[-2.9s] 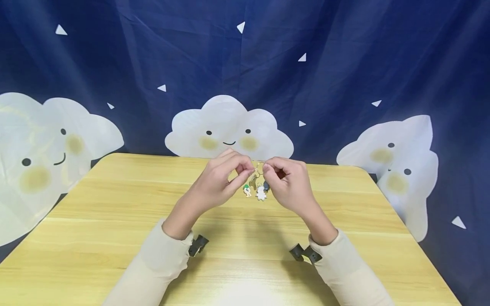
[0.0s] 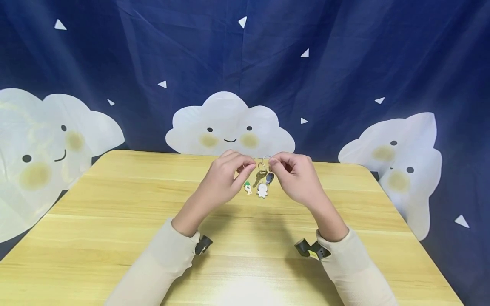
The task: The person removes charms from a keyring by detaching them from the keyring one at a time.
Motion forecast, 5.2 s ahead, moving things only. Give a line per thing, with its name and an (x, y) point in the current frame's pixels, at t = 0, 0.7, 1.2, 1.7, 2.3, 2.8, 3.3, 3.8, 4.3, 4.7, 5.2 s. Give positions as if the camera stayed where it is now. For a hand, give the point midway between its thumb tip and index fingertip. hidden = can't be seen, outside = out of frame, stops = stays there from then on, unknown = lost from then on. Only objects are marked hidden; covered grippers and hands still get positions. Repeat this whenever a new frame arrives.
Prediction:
keyring with blue charm: (269, 171) (266, 170) (264, 171) (266, 174) (265, 174) (263, 173) (264, 171) (261, 173) (258, 175) stops
brass key on small ring: (259, 175) (258, 174) (257, 173) (258, 174) (254, 172) stops
right hand: (270, 166) (265, 165) (263, 166) (270, 170) (267, 171) (264, 166) (268, 164) (264, 168) (262, 172) stops

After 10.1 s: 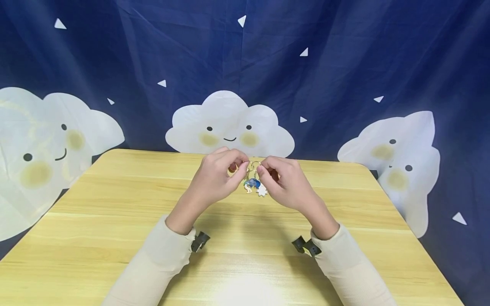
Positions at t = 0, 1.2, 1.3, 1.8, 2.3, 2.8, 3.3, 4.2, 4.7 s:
keyring with blue charm: (255, 176) (255, 176) (255, 176) (254, 176) (256, 175) (253, 176) (246, 190) (240, 193) (240, 192)
brass key on small ring: (249, 171) (248, 172) (248, 172) (247, 172) (239, 170) (234, 176) (224, 188) (230, 190) (229, 186)
left hand: (244, 164) (244, 166) (244, 165) (244, 165) (236, 160) (231, 166) (220, 182) (221, 188) (222, 186)
right hand: (260, 175) (261, 175) (261, 175) (261, 175) (262, 174) (259, 176) (250, 189) (241, 186) (240, 183)

